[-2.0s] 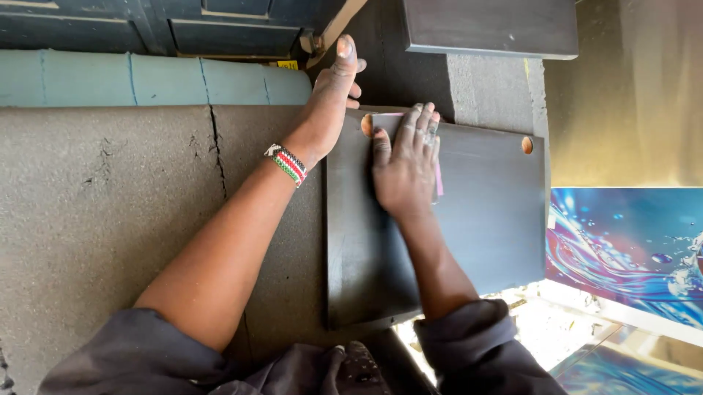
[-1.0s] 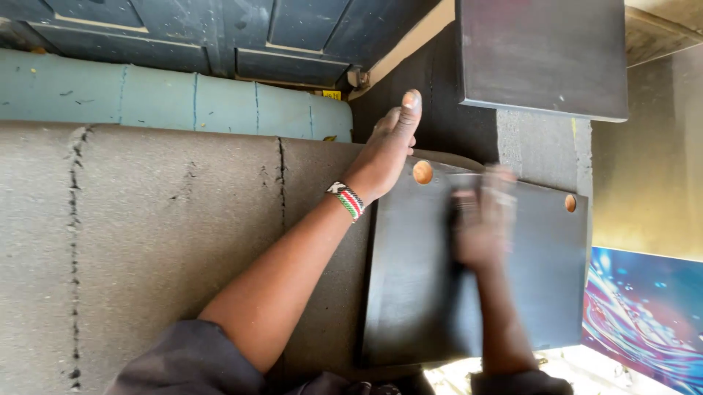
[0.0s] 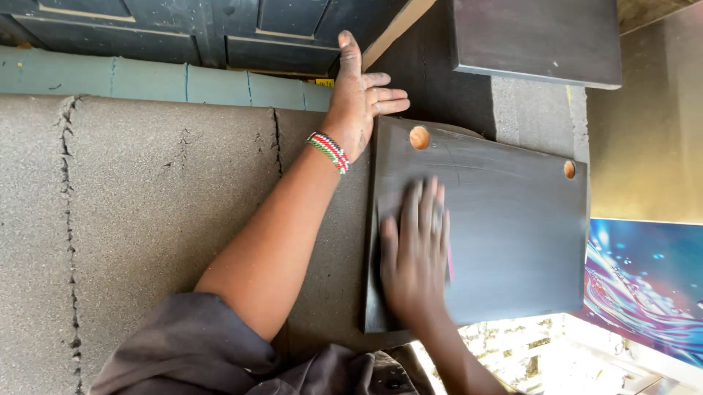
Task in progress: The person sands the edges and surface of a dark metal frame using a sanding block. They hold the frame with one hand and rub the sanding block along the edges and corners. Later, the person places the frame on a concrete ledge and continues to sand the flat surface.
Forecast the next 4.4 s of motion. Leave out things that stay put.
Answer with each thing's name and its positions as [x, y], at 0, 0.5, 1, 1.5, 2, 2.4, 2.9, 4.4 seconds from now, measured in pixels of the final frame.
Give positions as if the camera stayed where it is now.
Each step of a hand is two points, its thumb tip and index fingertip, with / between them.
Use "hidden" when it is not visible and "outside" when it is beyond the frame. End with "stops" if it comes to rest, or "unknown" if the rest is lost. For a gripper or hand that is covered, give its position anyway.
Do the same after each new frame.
pink-edged sandpaper sheet: [417, 236] [413, 185] [429, 243] [420, 203] [423, 210] [422, 260] [505, 208] [519, 205]
dark panel with two round holes: [480, 228] [478, 225] [473, 238] [472, 228] [473, 231] [476, 233] [500, 238] [490, 240]
left hand: [339, 37]/[357, 46] [340, 36]/[381, 60] [368, 60]/[396, 60] [390, 61]/[410, 63] [395, 59]/[413, 62] [381, 52]/[395, 41] [450, 233]/[431, 169] [412, 137]/[409, 138]
right hand: [390, 216]/[418, 178] [359, 185]/[403, 127] [415, 283]/[401, 246] [409, 249]/[384, 192] [414, 242]/[382, 183] [416, 283]/[374, 228] [470, 202]/[481, 168] [489, 176]/[509, 154]

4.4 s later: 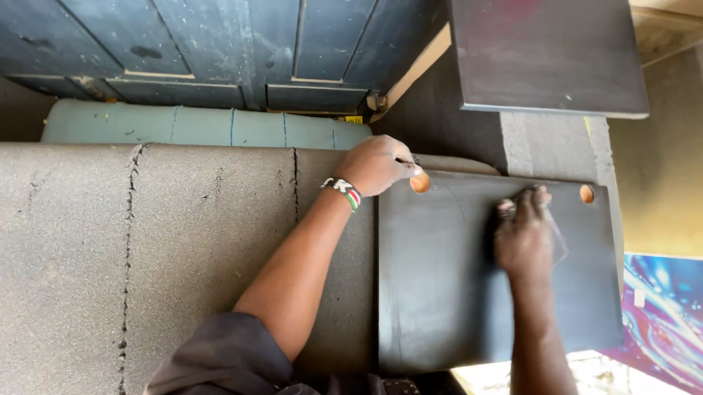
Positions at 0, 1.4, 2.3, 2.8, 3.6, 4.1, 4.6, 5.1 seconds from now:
pink-edged sandpaper sheet: [533, 233] [488, 211] [427, 244] [415, 221] [423, 266] [430, 270] [422, 268] [434, 212]
dark panel with two round holes: [498, 267] [493, 260] [488, 254] [480, 245] [481, 255] [470, 249] [467, 248] [478, 252]
left hand: [417, 169]/[416, 169] [405, 164]/[393, 177] [409, 126]/[400, 173] [406, 113]/[396, 174] [399, 111]/[395, 177] [399, 115]/[395, 175] [399, 114]/[387, 176] [403, 113]/[395, 178]
right hand: [499, 204]/[520, 183] [473, 212]/[464, 186] [397, 246]/[399, 209] [381, 229]/[375, 194] [385, 276]/[381, 231] [422, 291]/[389, 237] [414, 290]/[386, 239] [416, 225]/[399, 180]

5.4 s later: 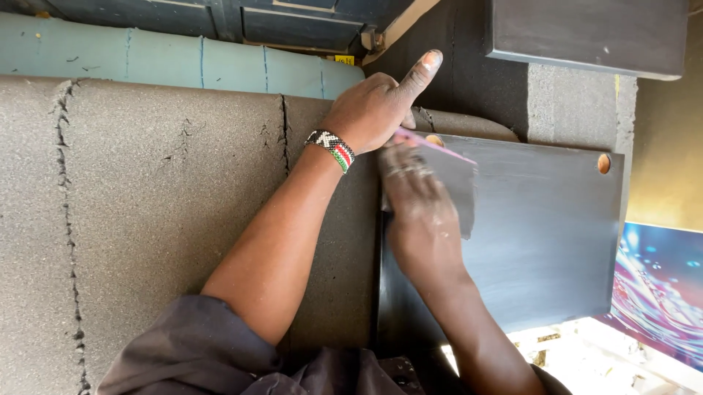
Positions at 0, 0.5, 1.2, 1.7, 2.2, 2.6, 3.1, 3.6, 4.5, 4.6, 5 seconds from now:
pink-edged sandpaper sheet: [429, 183] [474, 178] [454, 182] [433, 192] [507, 185] [567, 185] [601, 193] [609, 199] [598, 282] [554, 267] [599, 295]
dark panel with two round holes: [501, 237] [502, 233] [501, 234] [498, 233] [504, 235] [506, 242] [518, 242] [522, 248] [503, 253] [503, 245] [526, 261]
left hand: [433, 68]/[434, 90] [435, 63]/[407, 132] [449, 84]/[406, 130] [448, 85]/[406, 130] [441, 76]/[412, 132] [436, 102]/[399, 129] [521, 121]/[483, 124] [520, 126]/[491, 130] [515, 170]/[481, 140] [521, 164]/[484, 148] [472, 288]/[475, 214]
right hand: [417, 210]/[398, 144] [450, 195]/[432, 140] [427, 205]/[414, 148] [359, 203]/[397, 150] [450, 170]/[490, 139] [517, 164]/[568, 143] [558, 155]/[606, 147] [572, 151]/[611, 144] [571, 234]/[615, 237] [516, 247]/[567, 246] [592, 257]/[619, 251]

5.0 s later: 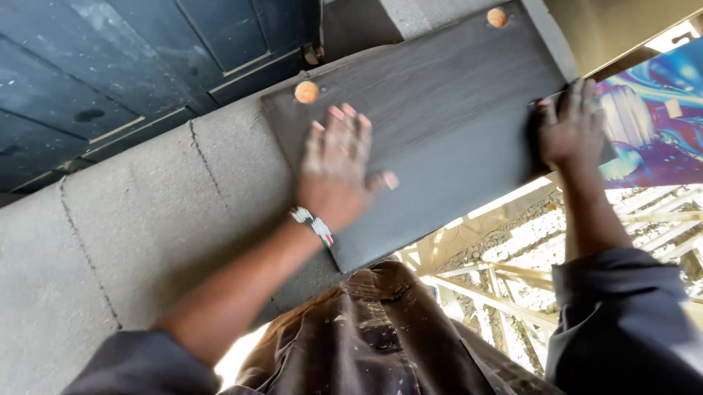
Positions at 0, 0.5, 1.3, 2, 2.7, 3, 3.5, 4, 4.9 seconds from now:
pink-edged sandpaper sheet: [577, 129] [445, 184] [367, 248] [378, 144] [375, 220] [405, 219] [380, 247] [363, 230] [363, 238]
dark panel with two round holes: [428, 126] [430, 136] [416, 137] [407, 136] [413, 132] [408, 134] stops
left hand: [395, 174]/[365, 114] [320, 193]/[293, 147] [297, 156]/[287, 126] [310, 166]/[286, 134] [324, 161]/[317, 125] [327, 154]/[317, 118] stops
right hand: [540, 99]/[574, 79] [406, 182]/[433, 151] [326, 247]/[340, 202] [350, 140]/[353, 104] [364, 270]/[356, 221] [403, 256]/[374, 217] [377, 280]/[342, 258] [358, 265]/[325, 243] [355, 264]/[321, 247]

